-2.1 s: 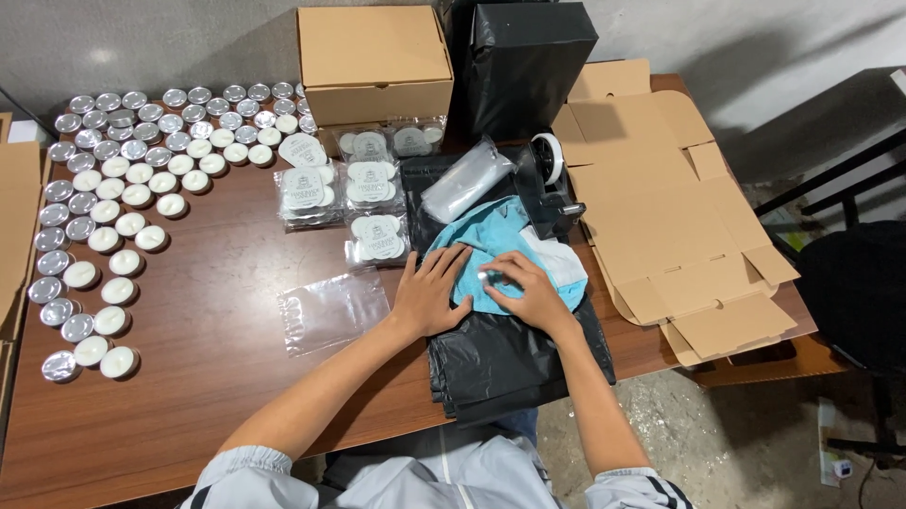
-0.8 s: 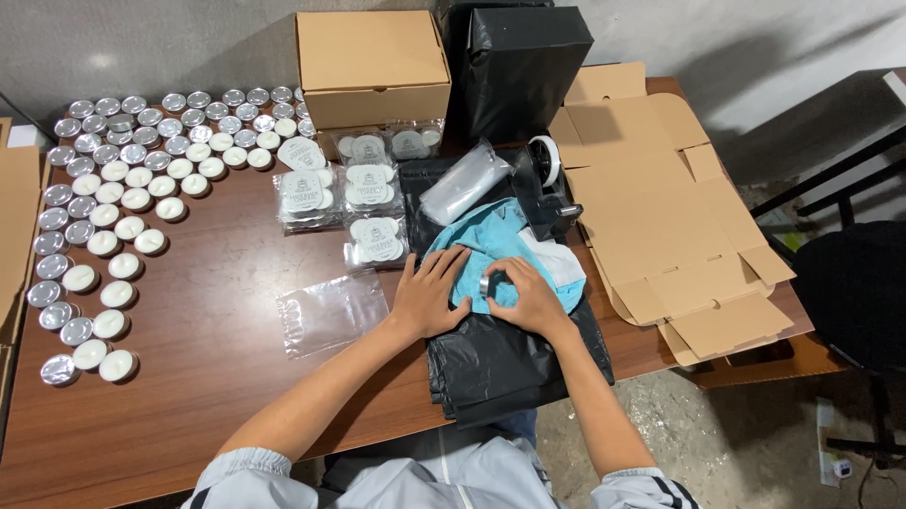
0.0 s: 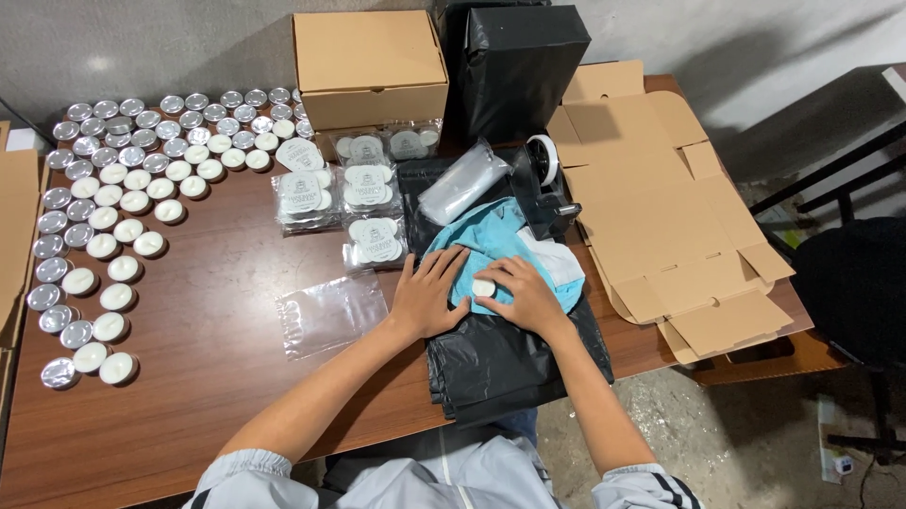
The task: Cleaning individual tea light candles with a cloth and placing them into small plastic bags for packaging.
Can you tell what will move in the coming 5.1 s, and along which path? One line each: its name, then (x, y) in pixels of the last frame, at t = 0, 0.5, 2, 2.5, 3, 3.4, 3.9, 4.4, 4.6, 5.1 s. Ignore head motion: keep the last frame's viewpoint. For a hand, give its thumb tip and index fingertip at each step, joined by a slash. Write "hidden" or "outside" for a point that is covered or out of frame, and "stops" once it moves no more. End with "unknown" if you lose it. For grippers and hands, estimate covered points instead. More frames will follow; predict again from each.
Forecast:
white tea light candle: (483, 288) (490, 282) (483, 280) (486, 283) (486, 268) (489, 277) (483, 287) (496, 269) (482, 283) (483, 286)
right hand: (475, 297)/(477, 276) (491, 291)/(484, 271) (481, 293)/(477, 271) (483, 293)/(483, 287) (486, 282)/(488, 261) (488, 289)/(489, 266) (484, 297)/(479, 280) (497, 282)/(496, 260) (485, 295)/(477, 277) (477, 300)/(475, 277)

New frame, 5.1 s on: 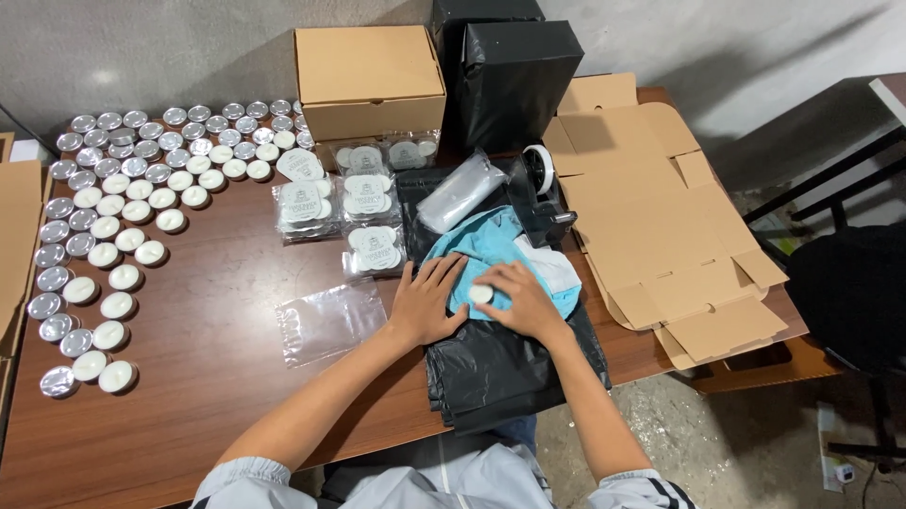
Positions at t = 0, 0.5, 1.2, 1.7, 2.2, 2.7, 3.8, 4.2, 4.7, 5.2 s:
white tea light candle: (481, 293) (484, 298) (484, 287) (493, 278) (489, 288) (484, 289) (480, 277) (472, 286) (475, 292) (387, 310)
small clear plastic bag: (331, 322) (331, 322) (331, 322) (331, 322) (331, 322) (331, 322) (331, 322) (328, 324) (310, 302) (289, 308)
left hand: (465, 305)/(465, 258) (465, 305)/(466, 260) (466, 304)/(466, 259) (466, 305)/(466, 259) (466, 305)/(466, 260) (464, 304)/(466, 260) (466, 306)/(465, 260) (420, 319)/(409, 301) (347, 344)/(343, 326) (303, 345)/(313, 330)
right hand: (476, 306)/(473, 284) (481, 313)/(482, 288) (486, 297)/(479, 279) (490, 290)/(492, 262) (491, 299)/(478, 274) (481, 301)/(481, 276) (484, 289)/(488, 269) (476, 297)/(474, 275) (474, 308)/(484, 283) (387, 333)/(386, 297)

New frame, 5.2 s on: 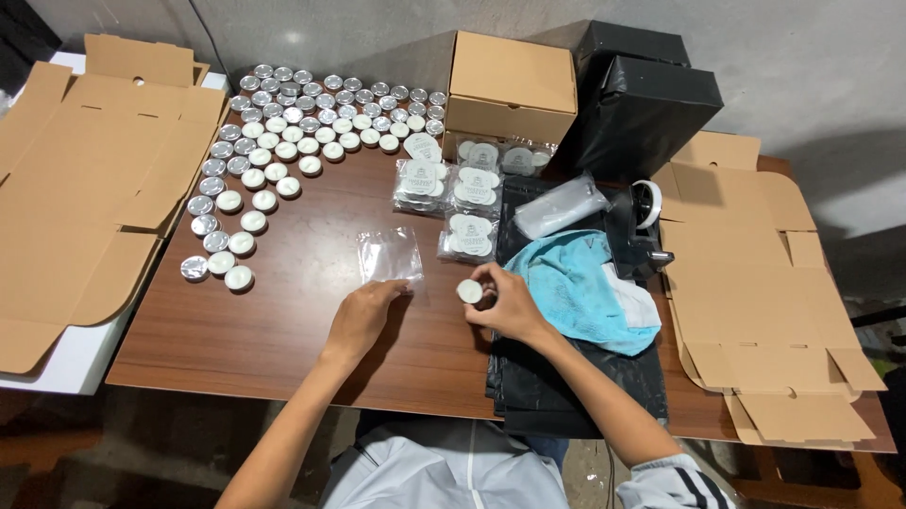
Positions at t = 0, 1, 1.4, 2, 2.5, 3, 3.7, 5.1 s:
white tea light candle: (470, 291) (431, 318) (428, 307) (431, 299) (431, 287) (429, 265) (427, 282) (423, 265)
small clear plastic bag: (391, 263) (400, 259) (403, 260) (411, 259) (412, 256) (409, 259) (410, 284) (413, 288)
left hand: (392, 299)/(403, 288) (417, 286)/(412, 262) (406, 301)/(411, 284) (416, 300)/(417, 290) (414, 297)/(413, 290) (409, 297)/(409, 289) (402, 332)/(403, 323) (371, 292)/(360, 266)
right hand: (465, 312)/(472, 280) (434, 329)/(431, 306) (430, 320)/(427, 294) (435, 311)/(437, 290) (433, 303)/(441, 284) (425, 310)/(431, 281) (420, 319)/(424, 299) (426, 316)/(428, 270)

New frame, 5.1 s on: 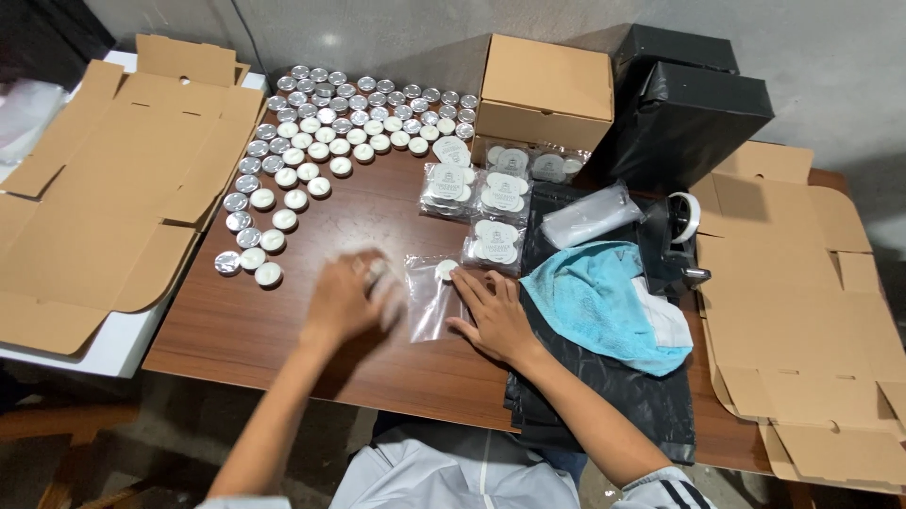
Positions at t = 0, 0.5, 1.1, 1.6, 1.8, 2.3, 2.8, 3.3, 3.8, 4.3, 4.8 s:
white tea light candle: (319, 187) (333, 194) (411, 234) (578, 296) (579, 297) (584, 305) (588, 298) (600, 293) (597, 294) stops
left hand: (395, 295)/(385, 268) (365, 223)/(340, 194) (417, 250)/(411, 215) (572, 314)/(584, 281) (572, 322)/(577, 273) stops
right hand: (448, 321)/(452, 275) (456, 313)/(472, 265) (618, 306)/(623, 290) (613, 311)/(622, 296) (585, 309)/(590, 293) (571, 317)/(573, 299) (573, 309)/(576, 292) (583, 305)/(590, 288) (583, 307)/(589, 288) (576, 316)/(585, 293) (582, 317)/(589, 295)

